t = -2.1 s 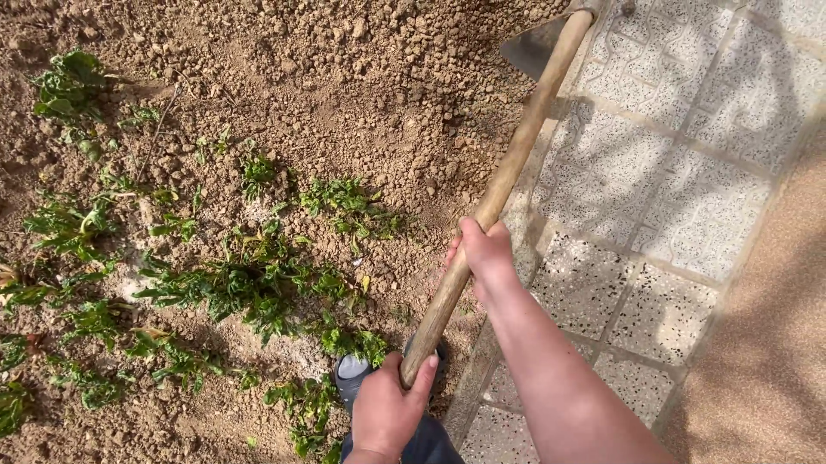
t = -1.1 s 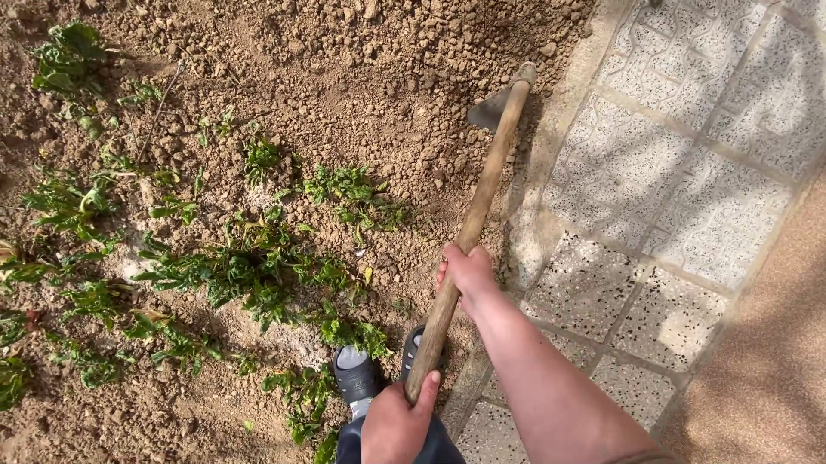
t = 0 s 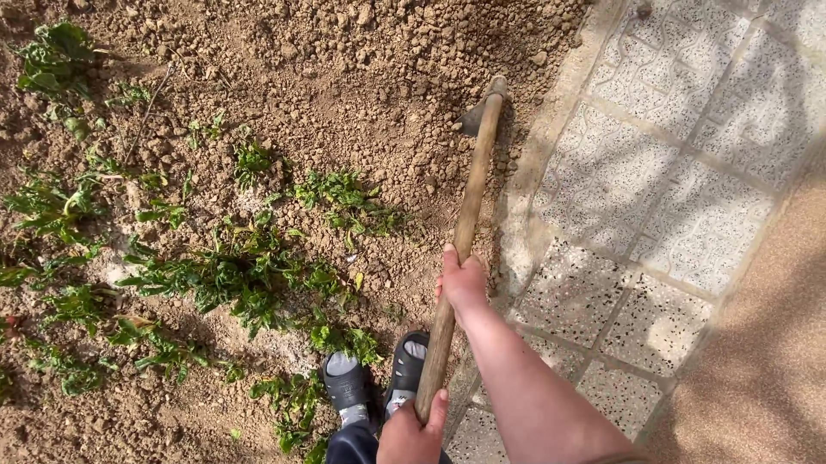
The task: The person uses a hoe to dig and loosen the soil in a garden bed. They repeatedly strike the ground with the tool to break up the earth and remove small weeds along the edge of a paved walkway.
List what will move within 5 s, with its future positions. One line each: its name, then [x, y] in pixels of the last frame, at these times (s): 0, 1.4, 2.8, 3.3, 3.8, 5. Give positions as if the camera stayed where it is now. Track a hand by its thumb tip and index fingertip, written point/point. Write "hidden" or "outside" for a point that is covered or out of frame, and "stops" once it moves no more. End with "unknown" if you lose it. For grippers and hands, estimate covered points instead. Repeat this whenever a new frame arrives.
wooden-handled garden hoe: [467, 222] [455, 240] [452, 220] [409, 237] [401, 240] [381, 224]
left hand: [447, 389]/[429, 411] [429, 412]/[410, 438] [417, 401]/[394, 427] [392, 406]/[385, 412] [374, 415]/[357, 437] [358, 402]/[347, 421]
right hand: [450, 245]/[453, 257] [441, 260]/[434, 279] [434, 243]/[426, 265] [396, 260]/[394, 280] [381, 262]/[377, 279] [365, 243]/[359, 263]

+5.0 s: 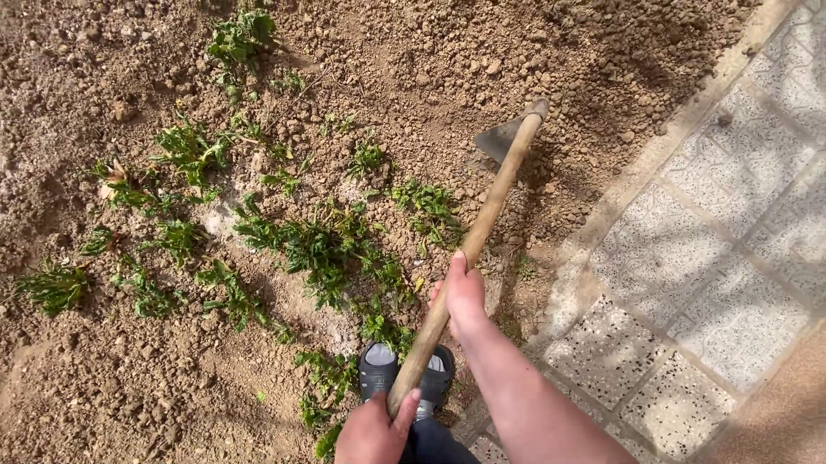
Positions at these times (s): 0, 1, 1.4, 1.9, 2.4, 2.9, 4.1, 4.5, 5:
wooden-handled garden hoe: [474, 241] [466, 238] [460, 227] [430, 251] [457, 186] [415, 234] [411, 226] [438, 159] [420, 195]
left hand: [415, 391]/[394, 408] [409, 372]/[382, 398] [401, 366]/[380, 389] [381, 381]/[362, 408] [385, 331]/[369, 355] [358, 361]/[342, 390] [359, 356]/[343, 383] [364, 327]/[345, 330] [372, 327]/[357, 332]
right hand: [460, 253]/[448, 269] [453, 243]/[441, 259] [444, 238]/[434, 253] [415, 267]/[407, 276] [434, 213]/[427, 221] [401, 254]/[394, 262] [391, 243]/[388, 254] [403, 195]/[399, 204] [398, 225]/[391, 234]

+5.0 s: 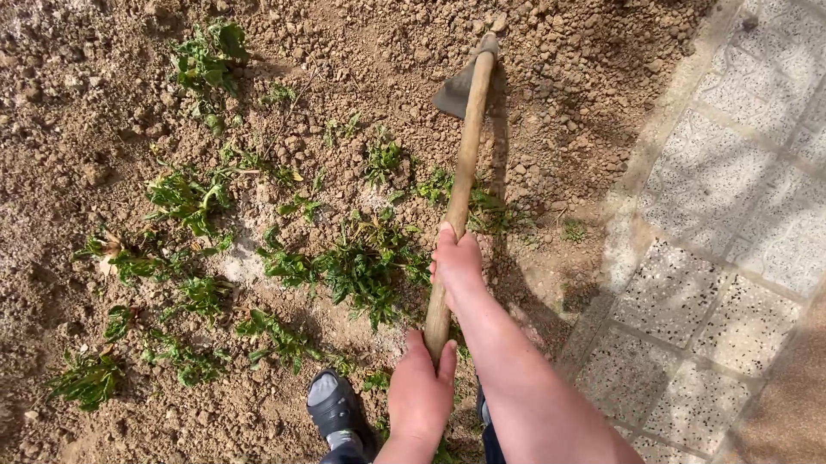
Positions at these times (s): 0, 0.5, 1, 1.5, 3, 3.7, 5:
wooden-handled garden hoe: [462, 188] [459, 207] [482, 166] [457, 215] [451, 166] [419, 234] [382, 216]
left hand: [449, 344]/[432, 353] [449, 357]/[432, 365] [459, 330]/[438, 338] [448, 357]/[431, 367] [417, 334]/[398, 342] [401, 356]/[401, 379] unknown
right hand: [447, 228]/[441, 239] [444, 241]/[440, 250] [462, 205]/[457, 217] [444, 244]/[440, 252] [429, 209]/[425, 225] [412, 237]/[413, 247] [364, 246]/[364, 262]

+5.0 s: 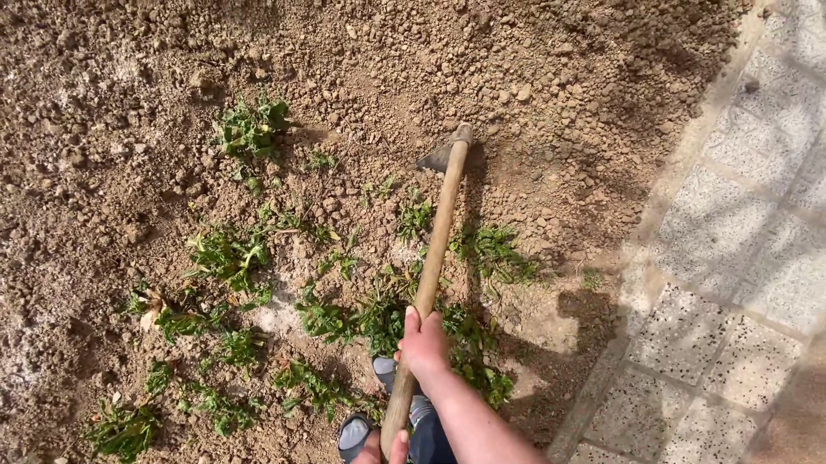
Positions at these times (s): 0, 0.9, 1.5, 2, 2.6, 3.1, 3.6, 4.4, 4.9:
wooden-handled garden hoe: [430, 276] [433, 246] [444, 237] [429, 240] [428, 230] [411, 235] [414, 232] [388, 253] [376, 204]
right hand: [414, 305]/[414, 320] [412, 285]/[417, 286] [410, 289]/[419, 281] [407, 274]/[414, 269] [396, 277]/[405, 275] [391, 262]/[398, 266] [392, 273]/[399, 273] [363, 288]/[371, 289] [350, 247]/[359, 244]

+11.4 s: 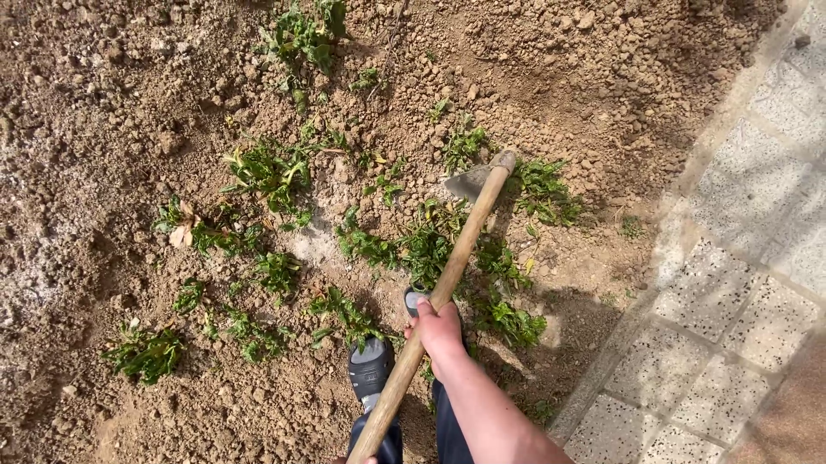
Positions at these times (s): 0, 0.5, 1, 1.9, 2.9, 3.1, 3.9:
wooden-handled garden hoe: [438, 299] [463, 300] [462, 306] [474, 316] [493, 325] [502, 307] [480, 328]
right hand: [422, 297]/[426, 306] [447, 295]/[447, 297] [450, 295]/[448, 303] [462, 317]/[461, 318] [481, 337]/[479, 338] [485, 315]/[483, 316] [464, 330]/[462, 329]

